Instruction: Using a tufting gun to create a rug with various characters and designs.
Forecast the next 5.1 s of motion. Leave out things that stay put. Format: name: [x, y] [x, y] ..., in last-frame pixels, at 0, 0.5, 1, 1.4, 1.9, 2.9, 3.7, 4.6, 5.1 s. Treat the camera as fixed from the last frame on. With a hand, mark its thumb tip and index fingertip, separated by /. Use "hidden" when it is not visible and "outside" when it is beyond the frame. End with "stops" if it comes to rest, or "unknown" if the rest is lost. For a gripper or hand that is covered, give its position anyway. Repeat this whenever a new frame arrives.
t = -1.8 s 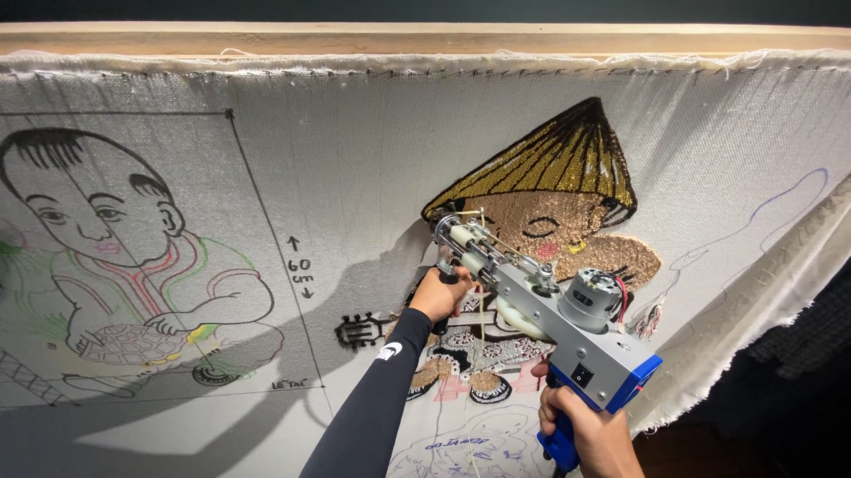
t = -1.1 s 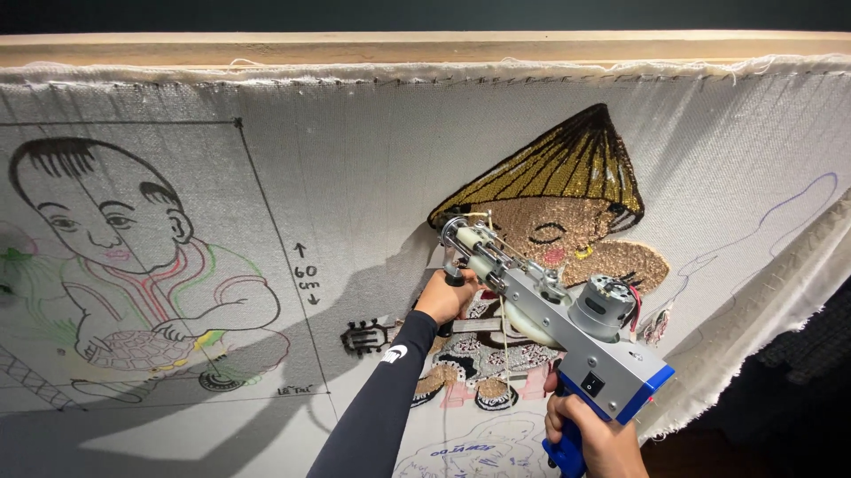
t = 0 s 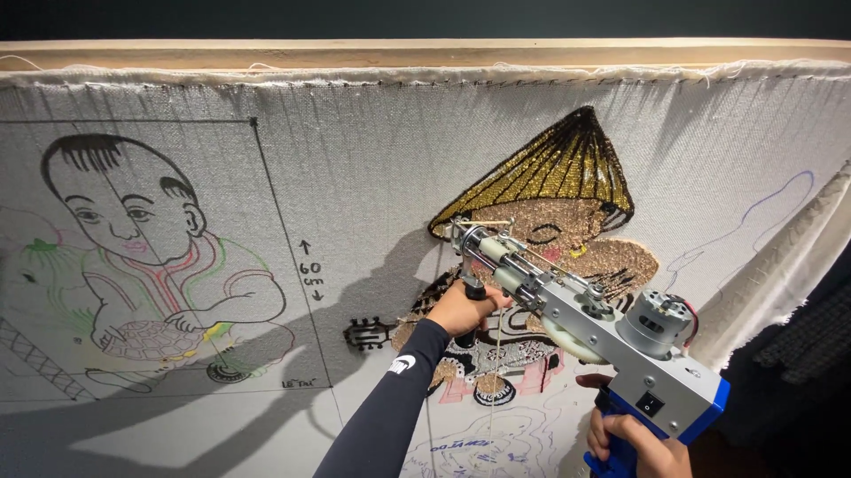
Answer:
grey and blue tufting gun: [605, 343] [589, 346] [587, 344] [591, 341] [596, 341] [561, 328] [547, 323] [551, 324] [557, 326]
left hand: [506, 300]/[505, 304] [500, 311]/[498, 320] [500, 313]/[498, 321] [500, 310]/[489, 320] [500, 309]/[494, 321] [476, 290]/[480, 296] [469, 281]/[470, 285] [475, 281]/[471, 284] [475, 273]/[475, 278]
right hand: [613, 422]/[594, 383] [601, 420]/[592, 413] [598, 418]/[590, 408] [602, 416]/[584, 396] [610, 419]/[585, 385] [564, 392]/[563, 386] [539, 384]/[533, 373] [545, 386]/[539, 374] [551, 386]/[541, 371]

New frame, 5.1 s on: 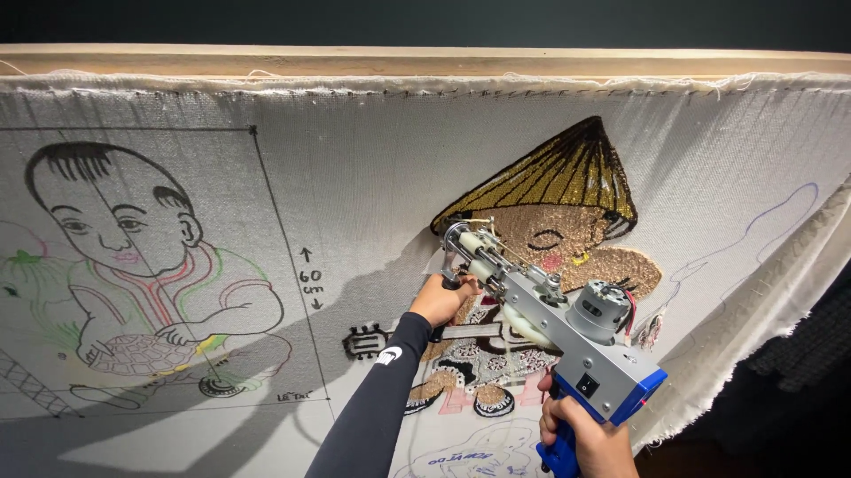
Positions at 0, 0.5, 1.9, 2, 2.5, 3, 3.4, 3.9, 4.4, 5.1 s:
grey and blue tufting gun: [561, 336] [580, 343] [604, 356] [603, 355] [580, 343] [554, 334] [556, 335] [559, 335] [563, 335] [608, 353]
left hand: [476, 283]/[477, 287] [491, 300]/[491, 300] [512, 324]/[502, 328] [511, 323]/[500, 327] [490, 303]/[488, 314] [472, 291]/[474, 293] [477, 288]/[476, 294] [479, 281]/[475, 290] [478, 281]/[477, 288] [502, 305]/[503, 316]
right hand: [556, 399]/[546, 383] [585, 417]/[580, 409] [618, 433]/[592, 405] [616, 430]/[593, 403] [587, 415]/[582, 403] [551, 397]/[539, 385] [550, 399]/[544, 389] [553, 402]/[548, 387] [556, 402]/[547, 385] [619, 433]/[595, 396]

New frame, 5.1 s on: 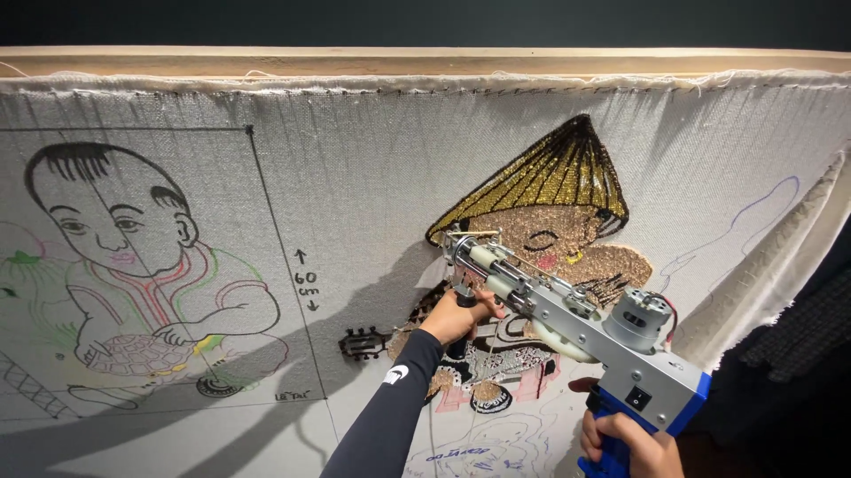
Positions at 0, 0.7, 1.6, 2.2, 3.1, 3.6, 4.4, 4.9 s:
grey and blue tufting gun: [594, 344] [619, 352] [620, 351] [605, 353] [602, 350] [600, 349] [576, 336] [553, 333]
left hand: [492, 300]/[494, 311] [515, 311]/[511, 316] [444, 240]/[438, 240] [458, 295]/[454, 287] [498, 316]/[494, 315] [494, 324]/[498, 322] [489, 303]/[483, 298] [466, 286]/[451, 302]
right hand: [605, 420]/[583, 386] [635, 439]/[604, 394] [632, 433]/[605, 397] [618, 434]/[592, 398] [618, 432]/[588, 397] [614, 427]/[589, 396] [581, 408]/[564, 382] [546, 397]/[538, 381]

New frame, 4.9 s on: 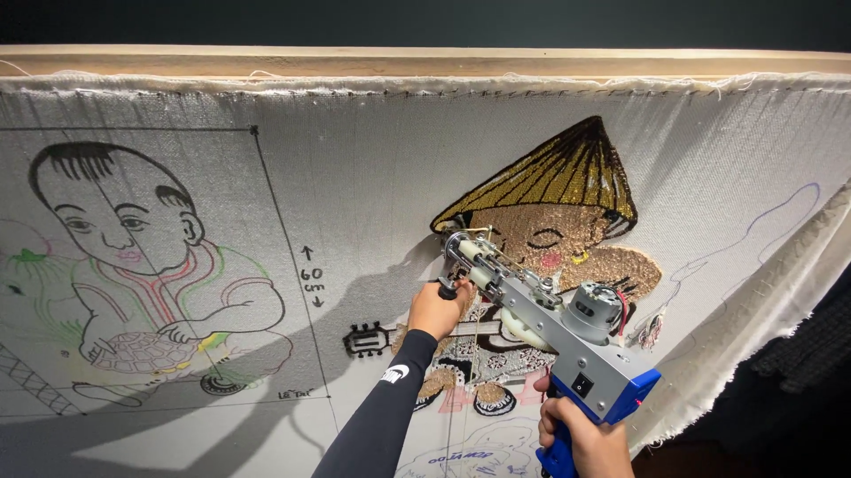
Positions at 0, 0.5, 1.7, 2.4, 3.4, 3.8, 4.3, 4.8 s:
grey and blue tufting gun: [558, 336] [553, 335] [553, 328] [610, 344] [607, 352] [601, 347] [556, 332] [555, 329]
left hand: [471, 287]/[456, 302] [470, 282]/[455, 296] [470, 270]/[461, 279] [505, 307]/[506, 310] [510, 323]/[505, 329] [509, 320]/[505, 318] [478, 294]/[479, 298] [476, 288]/[477, 282]
right hand: [550, 401]/[542, 384] [544, 403]/[540, 390] [550, 395]/[546, 379] [618, 423]/[594, 390] [618, 430]/[595, 400] [613, 430]/[589, 392] [555, 396]/[551, 380] [551, 397]/[544, 380]

